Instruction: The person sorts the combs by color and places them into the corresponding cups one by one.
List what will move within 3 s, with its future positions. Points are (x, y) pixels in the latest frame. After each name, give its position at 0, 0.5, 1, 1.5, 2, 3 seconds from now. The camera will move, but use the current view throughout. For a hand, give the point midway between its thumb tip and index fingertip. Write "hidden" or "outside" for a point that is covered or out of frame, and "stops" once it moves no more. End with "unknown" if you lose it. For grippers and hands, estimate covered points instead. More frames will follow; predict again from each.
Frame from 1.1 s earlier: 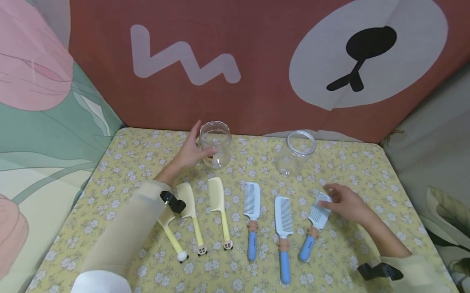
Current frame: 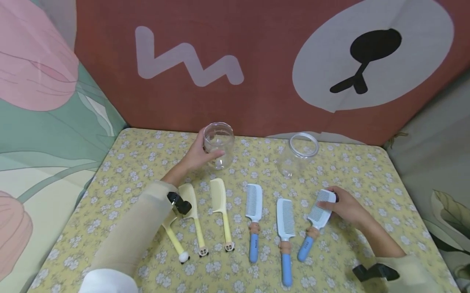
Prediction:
blue comb with bear handle: (316, 223) (316, 223) (314, 222) (323, 212) (328, 181) (263, 114)
right hand: (323, 198) (319, 192) (316, 188) (328, 177) (339, 145) (270, 67)

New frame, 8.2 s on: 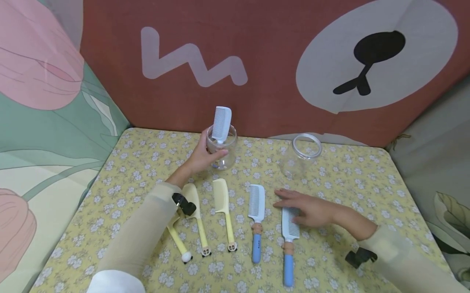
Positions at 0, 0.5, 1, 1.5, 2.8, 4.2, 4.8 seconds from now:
blue comb with bear handle: (289, 238) (290, 238) (292, 235) (292, 220) (293, 196) (293, 133) (267, 106)
right hand: (285, 213) (288, 217) (294, 214) (293, 187) (302, 166) (306, 94) (278, 63)

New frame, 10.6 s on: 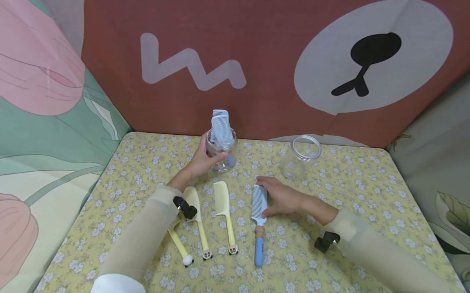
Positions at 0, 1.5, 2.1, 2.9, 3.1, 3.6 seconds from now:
blue comb with bear handle: (259, 222) (262, 208) (267, 188) (267, 148) (263, 138) (254, 119)
right hand: (260, 199) (264, 171) (273, 152) (279, 110) (279, 99) (265, 80)

